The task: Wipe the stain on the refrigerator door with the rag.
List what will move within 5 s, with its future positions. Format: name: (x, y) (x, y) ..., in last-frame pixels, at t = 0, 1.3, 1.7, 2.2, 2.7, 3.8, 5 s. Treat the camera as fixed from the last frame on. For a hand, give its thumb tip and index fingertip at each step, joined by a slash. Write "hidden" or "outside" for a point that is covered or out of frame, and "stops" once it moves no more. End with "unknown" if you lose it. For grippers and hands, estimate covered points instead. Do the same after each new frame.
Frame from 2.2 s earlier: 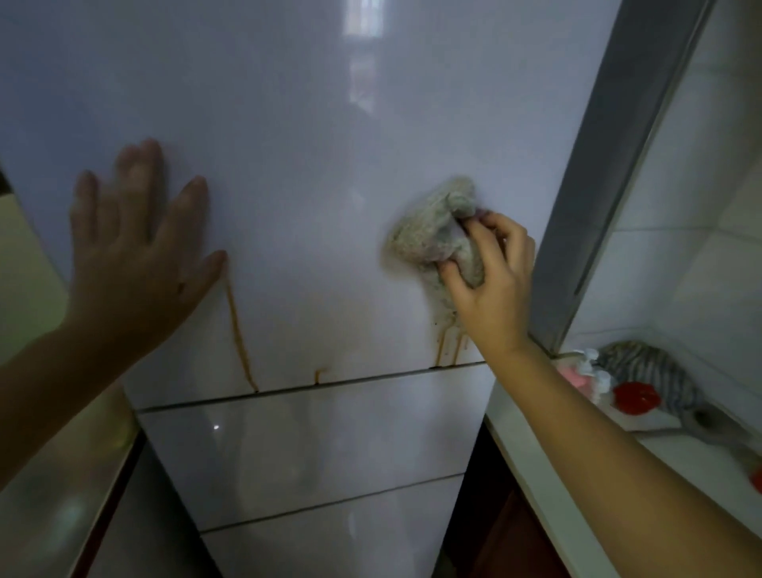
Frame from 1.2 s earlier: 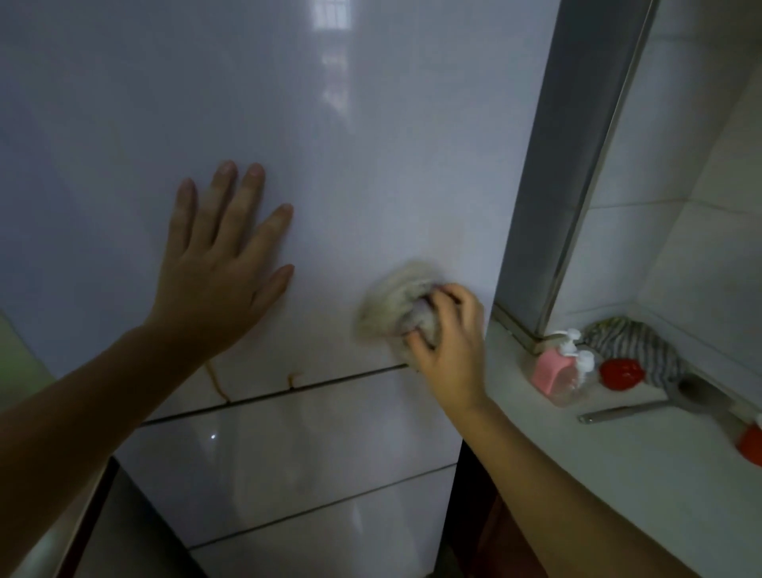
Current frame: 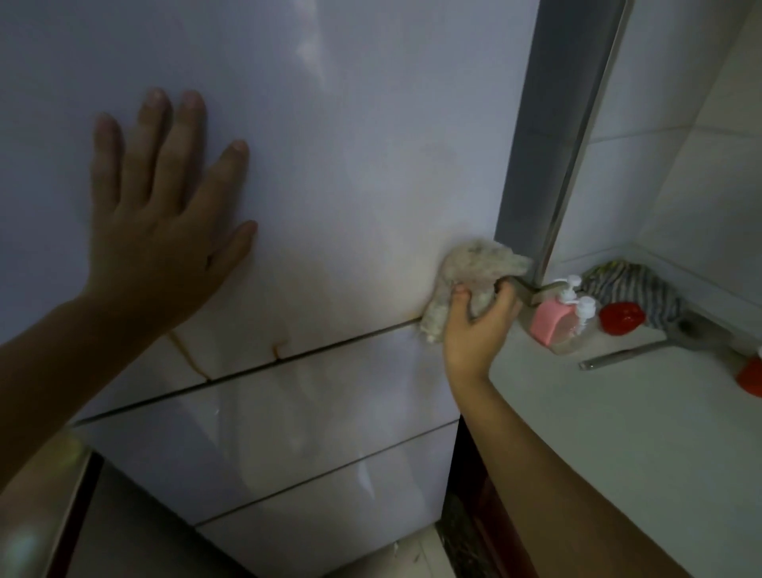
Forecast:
gray rag: (470, 277) (497, 285) (464, 258) (462, 190) (452, 88) (246, 97) (173, 352)
left hand: (246, 212)/(217, 136) (245, 215)/(216, 136) (245, 215)/(217, 137) (244, 213)/(217, 138) (243, 211)/(220, 138) (18, 214)/outside (61, 357)/outside
right hand: (464, 285)/(486, 280) (487, 290)/(503, 284) (453, 262)/(478, 255) (452, 203)/(478, 200) (452, 102)/(480, 86) (274, 119)/(278, 60) (197, 341)/(177, 310)

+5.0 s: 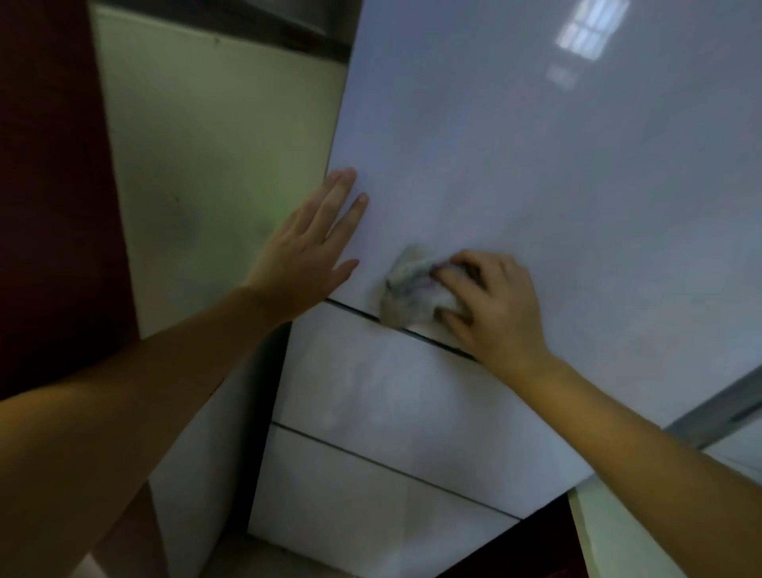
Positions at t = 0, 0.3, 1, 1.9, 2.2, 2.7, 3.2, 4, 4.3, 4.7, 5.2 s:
gray rag: (417, 292) (400, 257) (474, 307) (376, 309) (435, 336) (475, 279) (477, 172) (426, 317) (493, 198) (495, 118) (446, 201)
left hand: (355, 246)/(352, 187) (358, 247)/(354, 189) (369, 252)/(356, 190) (364, 257)/(363, 198) (364, 255)/(363, 196) (363, 254)/(364, 197) (362, 254)/(363, 198) (361, 257)/(363, 199) stops
right hand: (438, 295)/(443, 265) (418, 273)/(429, 241) (495, 332)/(508, 291) (394, 320)/(403, 293) (451, 343)/(463, 318) (493, 301)/(510, 260) (488, 224)/(521, 152) (445, 322)/(448, 276) (512, 218)/(534, 158) (525, 139)/(546, 79) (473, 214)/(490, 158)

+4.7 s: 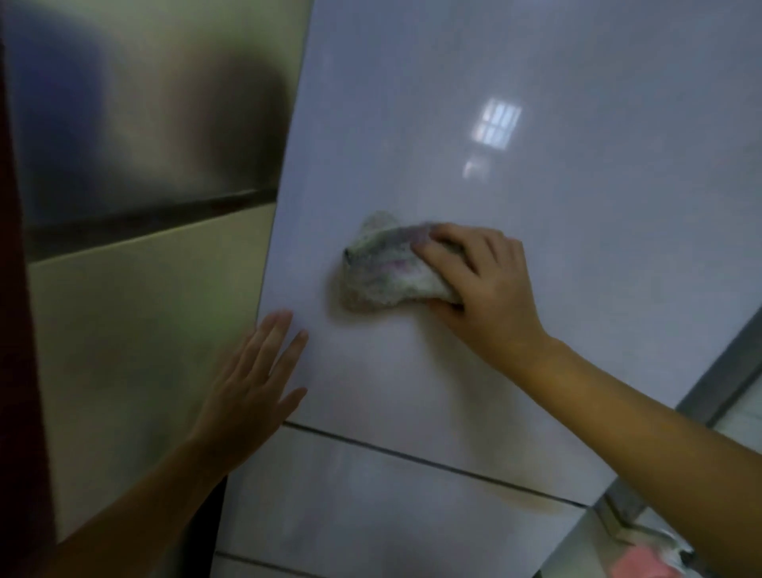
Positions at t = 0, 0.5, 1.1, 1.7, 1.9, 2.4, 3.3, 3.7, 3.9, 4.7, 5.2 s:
gray rag: (395, 266) (367, 327) (354, 390) (307, 448) (373, 452) (486, 173) (463, 50) (514, 105) outside (445, 123) (495, 5)
left hand: (303, 378)/(296, 327) (299, 379)/(294, 329) (298, 378)/(293, 326) (296, 381)/(294, 328) (296, 381)/(294, 328) (354, 268)/(345, 206) (362, 239)/(359, 172) (363, 240)/(356, 175) (361, 240)/(356, 176) (381, 190)/(372, 130) (382, 193)/(374, 125)
right hand: (421, 280)/(428, 238) (390, 337)/(398, 291) (380, 413)/(385, 366) (348, 440)/(331, 417) (407, 450)/(395, 420) (520, 213)/(548, 152) (487, 96)/(522, 26) (542, 141)/(572, 68) (534, 22)/outside (478, 158)/(499, 83) (511, 67)/outside

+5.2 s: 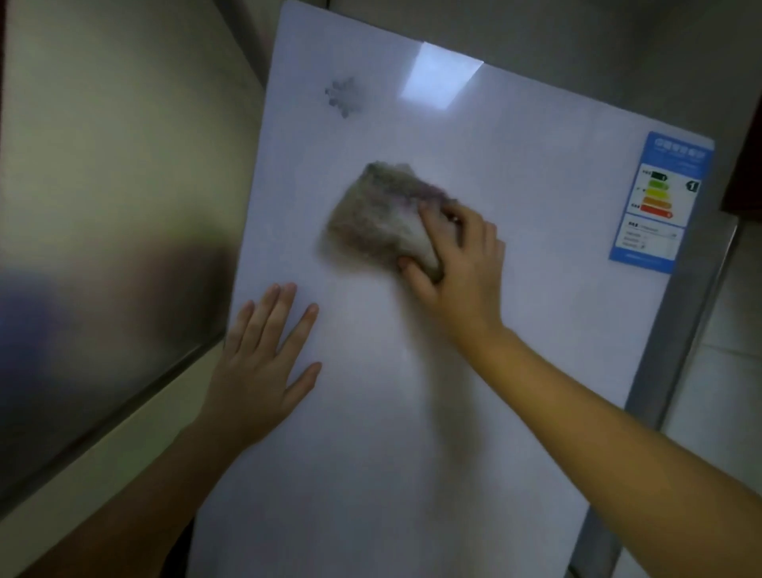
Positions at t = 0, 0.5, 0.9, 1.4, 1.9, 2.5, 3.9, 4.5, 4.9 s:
gray rag: (386, 219) (479, 280) (348, 231) (346, 491) outside (491, 551) (436, 400) (415, 471) (497, 116)
left hand: (316, 355)/(304, 301) (315, 357)/(305, 302) (316, 355)/(305, 299) (315, 355)/(303, 301) (293, 416)/(287, 356) (306, 424)/(281, 355) (304, 423)/(284, 360) (302, 424)/(284, 361) (304, 417)/(282, 362)
right hand: (405, 258)/(427, 206) (500, 303)/(517, 256) (384, 247)/(386, 196) (377, 489)/(369, 457) outside/(291, 569) outside/(530, 534) (464, 410)/(463, 374) (447, 475)/(442, 436) (516, 145)/(535, 103)

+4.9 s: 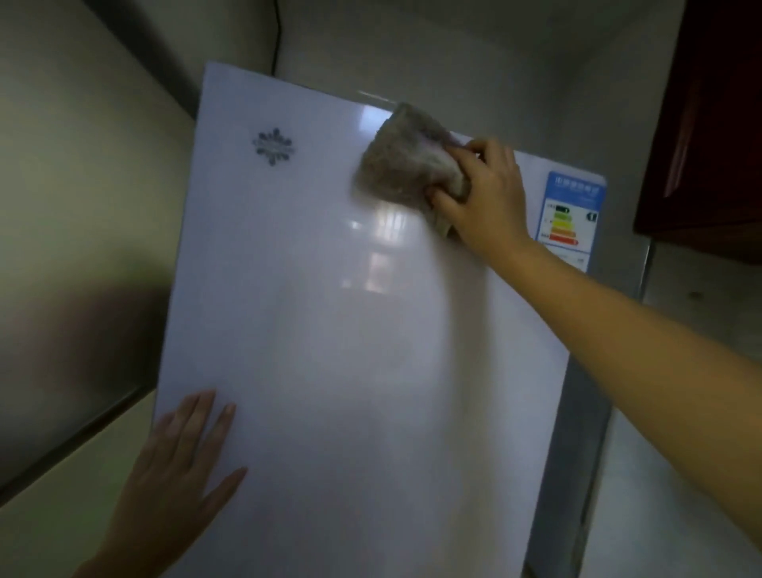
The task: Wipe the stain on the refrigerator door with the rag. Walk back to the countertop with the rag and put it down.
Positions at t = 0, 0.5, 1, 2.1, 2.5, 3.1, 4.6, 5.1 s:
gray rag: (413, 161) (363, 255) (322, 512) (310, 242) (276, 510) (294, 399) outside outside
left hand: (243, 455)/(220, 400) (240, 459)/(221, 401) (237, 459)/(220, 402) (237, 458)/(220, 404) (234, 464)/(219, 406) (232, 461)/(220, 407) (226, 496)/(215, 447) outside
right hand: (431, 187)/(446, 149) (383, 287)/(399, 253) (340, 539)/(354, 491) (335, 285)/(352, 233) (318, 516)/(307, 474) (333, 422)/(330, 371) outside outside

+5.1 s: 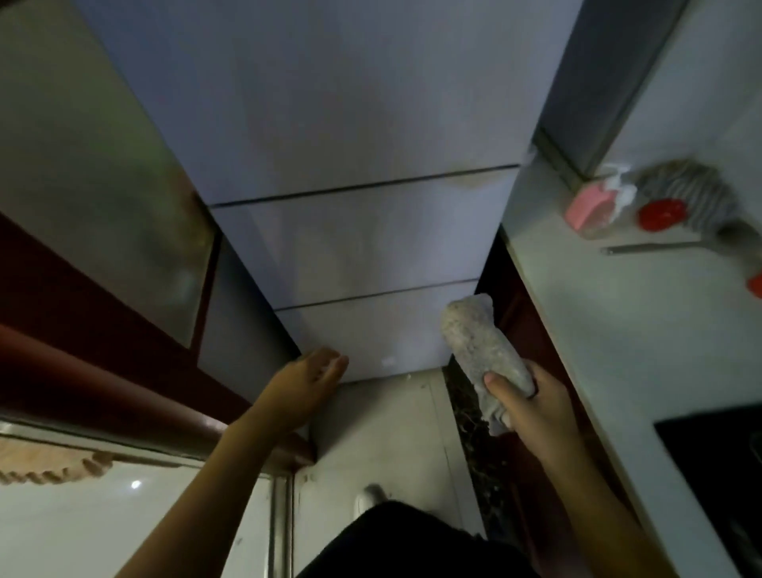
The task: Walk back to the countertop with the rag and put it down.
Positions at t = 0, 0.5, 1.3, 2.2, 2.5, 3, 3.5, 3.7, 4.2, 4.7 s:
gray rag: (482, 355) (617, 457) outside hidden hidden hidden hidden hidden hidden hidden
left hand: (344, 358)/(341, 364) (445, 397)/(431, 406) outside unknown
right hand: (486, 378)/(490, 375) (618, 485)/(621, 488) outside unknown

